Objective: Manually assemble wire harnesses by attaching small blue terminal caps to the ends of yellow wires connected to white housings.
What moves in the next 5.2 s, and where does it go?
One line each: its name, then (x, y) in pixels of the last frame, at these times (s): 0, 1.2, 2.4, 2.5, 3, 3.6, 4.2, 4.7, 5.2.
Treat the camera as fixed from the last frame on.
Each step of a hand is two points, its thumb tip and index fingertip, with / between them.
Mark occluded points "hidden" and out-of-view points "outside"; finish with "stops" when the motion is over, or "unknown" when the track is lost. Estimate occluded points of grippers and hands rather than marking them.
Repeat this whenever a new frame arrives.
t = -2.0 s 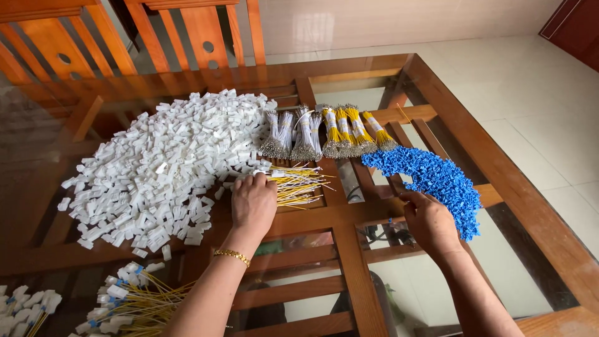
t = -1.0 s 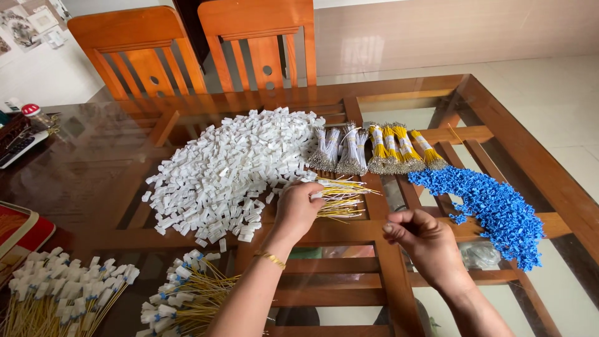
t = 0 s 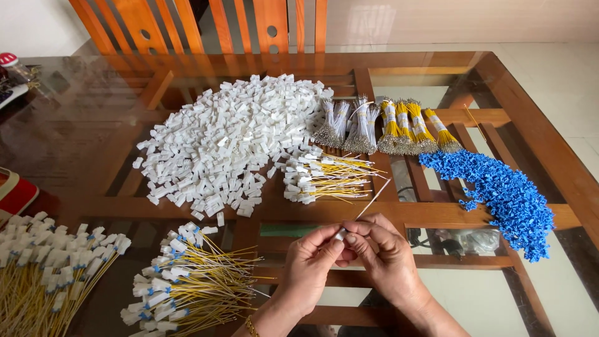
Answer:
white housing with yellow and white wires: (356, 221) (370, 268) stops
white housing with yellow and white wires: hidden (323, 194) (351, 224) (355, 230) (363, 181) (351, 204) (387, 215) stops
left hand: (343, 245)/(349, 228) (308, 198)/(311, 189) (339, 232)/(339, 222) (345, 237)/(347, 228) (351, 180)/(350, 170) (344, 220)/(346, 203) (365, 237)/(370, 225) (359, 235)/(364, 226) (358, 229)/(364, 223)
right hand: (347, 241)/(342, 228) (465, 195)/(471, 195) (366, 233)/(360, 224) (365, 234)/(357, 225) (328, 236)/(324, 231) (371, 220)/(366, 212) (368, 235)/(362, 218) (360, 237)/(356, 219) (358, 238)/(354, 217)

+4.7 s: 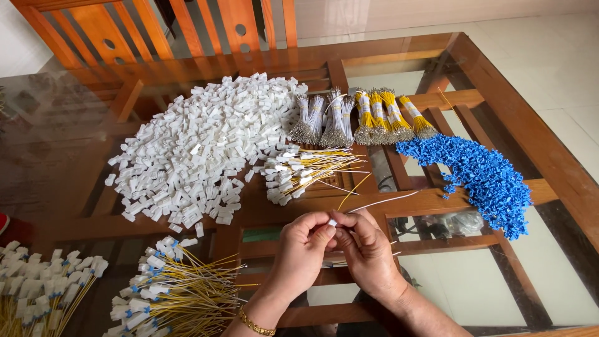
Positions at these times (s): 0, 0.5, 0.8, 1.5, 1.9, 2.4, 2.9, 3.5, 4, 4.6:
white housing with yellow and white wires: (346, 213) (345, 211) (356, 219) (360, 249) (360, 249) (360, 249) (360, 249) (360, 249) (360, 249) (341, 204)
white housing with yellow and white wires: hidden hidden hidden hidden (318, 171) (330, 183) (344, 220) (350, 221) (323, 225) (274, 194)
left hand: (333, 232)/(338, 222) (331, 227)/(338, 220) (336, 236)/(341, 225) (306, 175)/(303, 173) (307, 178)/(304, 176) (324, 200)/(325, 188) (348, 242)/(344, 238) (344, 245)/(348, 239) (310, 242)/(310, 228) (269, 220)/(271, 199)
right hand: (335, 234)/(329, 217) (332, 235)/(326, 215) (401, 209)/(396, 193) (447, 201)/(456, 209) (444, 205)/(452, 204) (380, 221)/(375, 209) (348, 229)/(342, 225) (352, 245)/(339, 228) (406, 204)/(401, 195) (340, 215)/(333, 204)

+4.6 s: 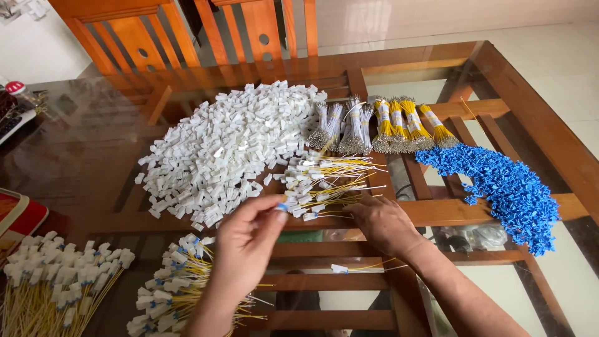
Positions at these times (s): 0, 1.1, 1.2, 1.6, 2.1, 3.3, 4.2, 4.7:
white housing with yellow and white wires: (356, 208) (337, 284) stops
white housing with yellow and white wires: (290, 195) (333, 289) (336, 294) stops
white housing with yellow and white wires: hidden (328, 204) (327, 205) (316, 199) (325, 165) (365, 191) (366, 192) (366, 196)
left hand: (285, 219)/(287, 199) (317, 213)/(313, 207) (311, 198)/(309, 200) (304, 199)/(301, 197) (307, 195)/(312, 184) (343, 222)/(344, 200) (345, 225)/(345, 203) (345, 226)/(347, 209)
right hand: (354, 219)/(347, 208) (348, 293)/(342, 274) (356, 285)/(345, 262) (489, 216)/(490, 209) (462, 194)/(467, 195) (373, 217)/(365, 203) (375, 210)/(367, 199) (363, 220)/(359, 210)

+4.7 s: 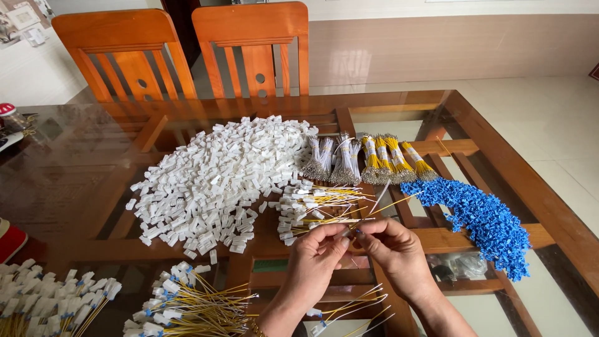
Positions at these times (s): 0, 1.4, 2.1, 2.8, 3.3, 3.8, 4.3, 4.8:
white housing with yellow and white wires: (365, 219) (357, 226) (363, 263) (344, 303) stops
white housing with yellow and white wires: hidden hidden hidden (328, 225) (336, 222) (356, 212) (361, 220) (361, 220)
small blue terminal cap: (357, 233) hidden (351, 267) hidden hidden hidden hidden hidden
left hand: (347, 247)/(348, 231) (351, 245)/(351, 232) (346, 270)/(348, 269) (318, 234)/(310, 227) (329, 226)/(320, 223) (348, 239)/(349, 224) (361, 248)/(360, 233) (357, 247)/(358, 235)
right hand: (362, 242)/(359, 233) (354, 247)/(349, 230) (440, 231)/(443, 225) (442, 227)/(448, 235) (397, 214)/(392, 211) (360, 237)/(353, 228) (364, 237)/(359, 228) (368, 239)/(364, 230)

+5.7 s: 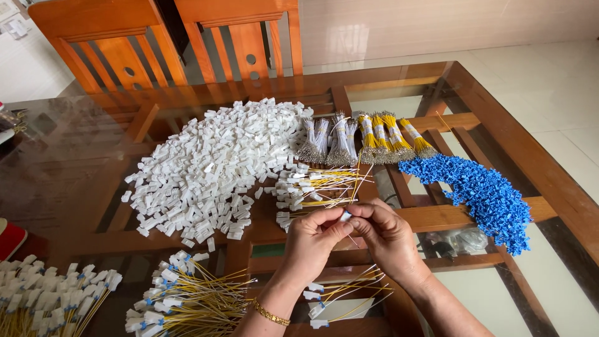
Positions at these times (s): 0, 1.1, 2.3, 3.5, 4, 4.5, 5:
white housing with yellow and white wires: (352, 204) (347, 283) stops
white housing with yellow and white wires: hidden (328, 215) (332, 177) (357, 193) (360, 196) (353, 257) (342, 275)
left hand: (351, 229)/(347, 212) (317, 224)/(318, 218) (312, 188)/(312, 179) (351, 218)/(352, 207) (347, 218)/(348, 208) (333, 257)/(330, 258) (291, 235)/(290, 224)
right hand: (351, 222)/(346, 211) (456, 201)/(466, 211) (443, 194)/(444, 191) (356, 211)/(354, 205) (348, 221)/(345, 209) (442, 196)/(452, 203) (429, 203)/(437, 207)

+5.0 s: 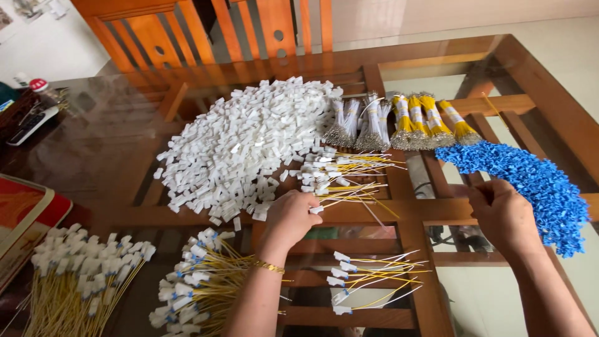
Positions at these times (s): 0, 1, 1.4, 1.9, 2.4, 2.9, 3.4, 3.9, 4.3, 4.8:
white housing with yellow and white wires: (329, 205) (388, 186) (392, 197) (374, 226) (363, 253) stops
white housing with yellow and white wires: hidden hidden hidden hidden (334, 201) (332, 204) (380, 199) (384, 201) (390, 211) (369, 243)
small blue terminal cap: hidden hidden hidden hidden hidden (419, 201) (405, 208) (391, 215) (378, 220) hidden
left hand: (317, 219)/(316, 208) (375, 215)/(381, 203) (380, 215)/(385, 202) (354, 231)/(359, 228) (323, 212)/(322, 204) (319, 208)/(316, 204) (364, 225)/(366, 216) (380, 229)/(379, 222) (377, 231)/(378, 220) (314, 236)/(310, 234)
right hand: (470, 195)/(478, 199) (387, 204)/(380, 196) (383, 215)/(381, 197) (462, 202)/(458, 186) (498, 200)/(503, 209) (417, 209)/(418, 194) (374, 225)/(370, 220) (389, 225)/(378, 207) (409, 228)/(397, 204) (495, 193)/(493, 193)

